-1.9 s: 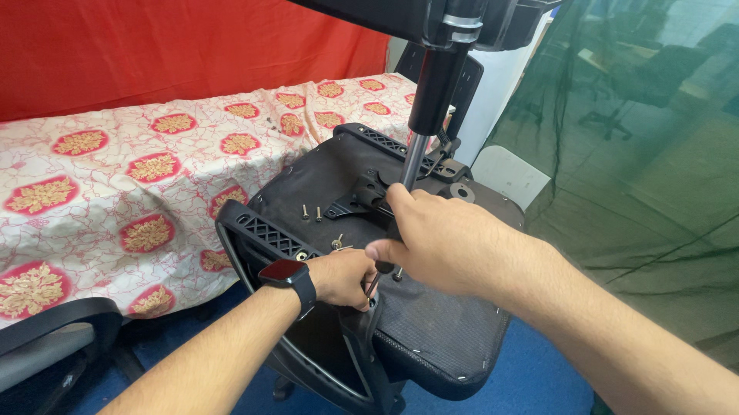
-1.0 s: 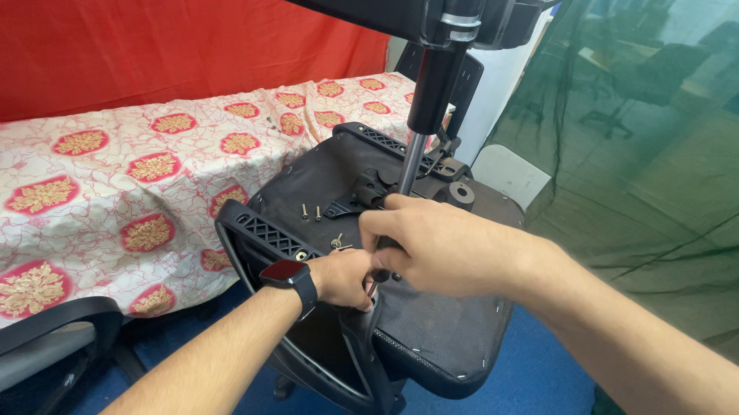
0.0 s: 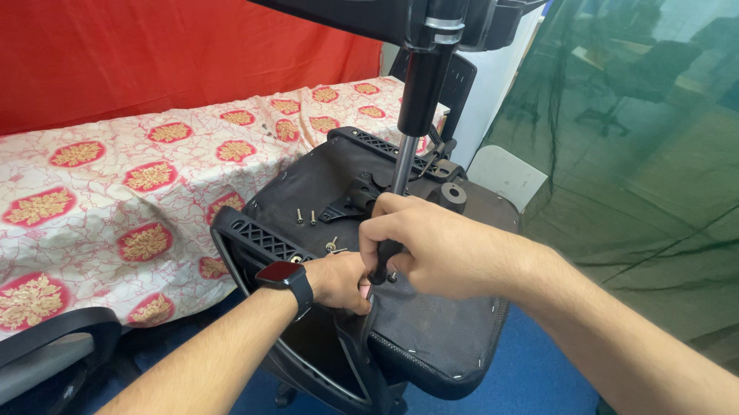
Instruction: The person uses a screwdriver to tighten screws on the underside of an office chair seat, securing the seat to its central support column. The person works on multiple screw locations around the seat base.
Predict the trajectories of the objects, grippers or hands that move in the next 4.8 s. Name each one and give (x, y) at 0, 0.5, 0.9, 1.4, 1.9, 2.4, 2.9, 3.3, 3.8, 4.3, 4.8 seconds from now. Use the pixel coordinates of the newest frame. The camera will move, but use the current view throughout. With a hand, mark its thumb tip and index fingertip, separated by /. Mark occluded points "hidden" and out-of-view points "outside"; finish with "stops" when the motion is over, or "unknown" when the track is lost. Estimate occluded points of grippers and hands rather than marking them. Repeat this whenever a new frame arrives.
black-handled screwdriver: (383, 258) (454, 247) (475, 268) (478, 271) (479, 273) (485, 284) (495, 288) (493, 285) (504, 276) (510, 262) (492, 255)
upside-down black office chair: (367, 221) (367, 221) (367, 221) (367, 221) (367, 221) (367, 221) (367, 221) (464, 260) (442, 256) (442, 254) (422, 249)
left hand: (363, 311)/(355, 299) (361, 305)/(347, 294) (373, 299)/(354, 290) (378, 243)/(362, 237) (364, 267)/(347, 256) (398, 304)/(386, 283) (444, 338)/(387, 298) (473, 357)/(396, 297) (465, 375)/(400, 297) (410, 395)/(361, 295) (308, 402)/(312, 282)
right hand: (391, 275)/(367, 270) (477, 241)/(469, 233) (500, 262)/(495, 254) (501, 262)/(498, 257) (514, 290)/(500, 278) (522, 294)/(495, 291) (524, 306)/(494, 289) (505, 287)/(493, 299) (493, 290)/(496, 290) (493, 272)/(493, 279) (495, 277)/(490, 273)

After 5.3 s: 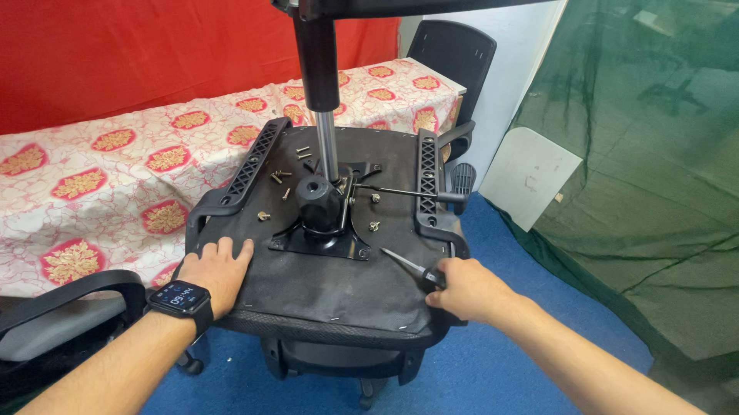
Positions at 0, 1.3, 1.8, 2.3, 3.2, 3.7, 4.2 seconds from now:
black-handled screwdriver: (427, 274) (371, 252) (426, 212) (428, 190) (423, 194) (425, 195) (418, 191)
upside-down black office chair: (330, 217) (326, 210) (333, 207) (325, 203) stops
left hand: (230, 284)/(249, 240) (277, 297)/(255, 233) (248, 262)/(250, 232) (285, 231)/(284, 223) (392, 247)/(393, 231) stops
right hand: (430, 299)/(440, 282) (378, 272)/(387, 276) (432, 223)/(440, 211) (431, 187)/(440, 160) (422, 189)/(426, 165) (423, 189)/(431, 165) (405, 175)/(422, 154)

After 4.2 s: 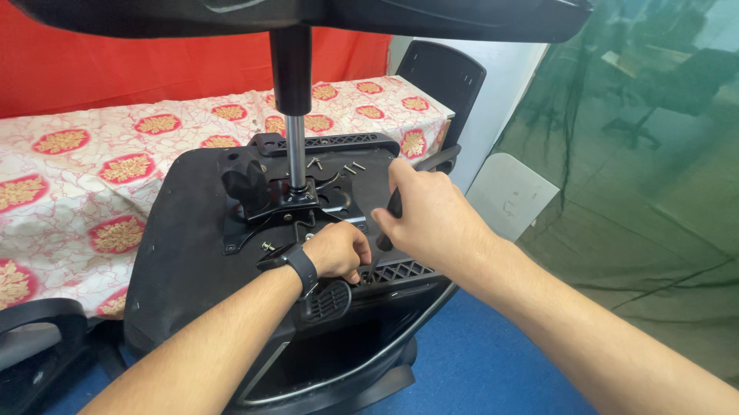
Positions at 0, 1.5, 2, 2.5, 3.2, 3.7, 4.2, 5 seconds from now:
black-handled screwdriver: (388, 231) (373, 237) (369, 243) (384, 236) (392, 229) (389, 228) (387, 225) (386, 213)
metal screw: (366, 277) (359, 283) (356, 288) (362, 280) (368, 276) stops
left hand: (356, 279)/(365, 261) (353, 276)/(360, 279) (357, 275)/(359, 276) (352, 270)/(362, 276) (347, 266)/(363, 270) (353, 267)/(359, 272) (352, 270)/(360, 269) (352, 275)/(359, 263)
right hand: (375, 213)/(394, 191) (366, 251)/(365, 194) (371, 225)/(394, 212) (375, 237)/(394, 222) (383, 248)/(389, 170) (395, 226)/(385, 206) (403, 237)/(363, 210) (378, 224)/(395, 170)

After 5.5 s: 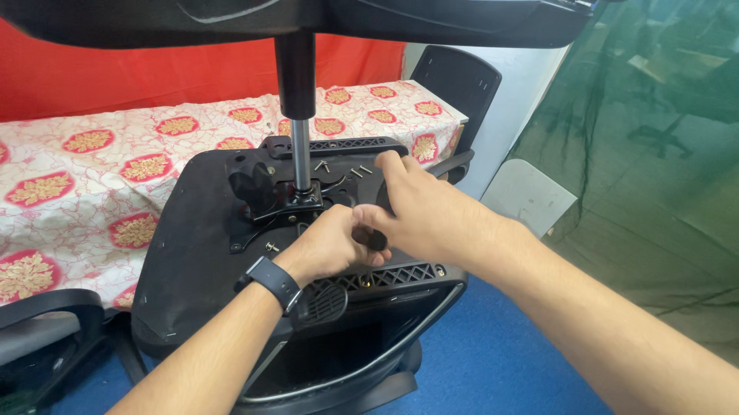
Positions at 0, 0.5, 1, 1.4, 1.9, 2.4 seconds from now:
black-handled screwdriver: (375, 234) (379, 227) (378, 228) (377, 225) (353, 225) (368, 221)
left hand: (378, 262)/(389, 245) (382, 256)/(381, 240) (384, 255)/(381, 241) (384, 258)/(387, 238) (379, 248)/(390, 229) (400, 251)/(398, 241)
right hand: (361, 212)/(388, 174) (359, 219)/(365, 169) (347, 219)/(379, 173) (379, 243)/(360, 190) (350, 233)/(373, 182) (362, 218)/(340, 187)

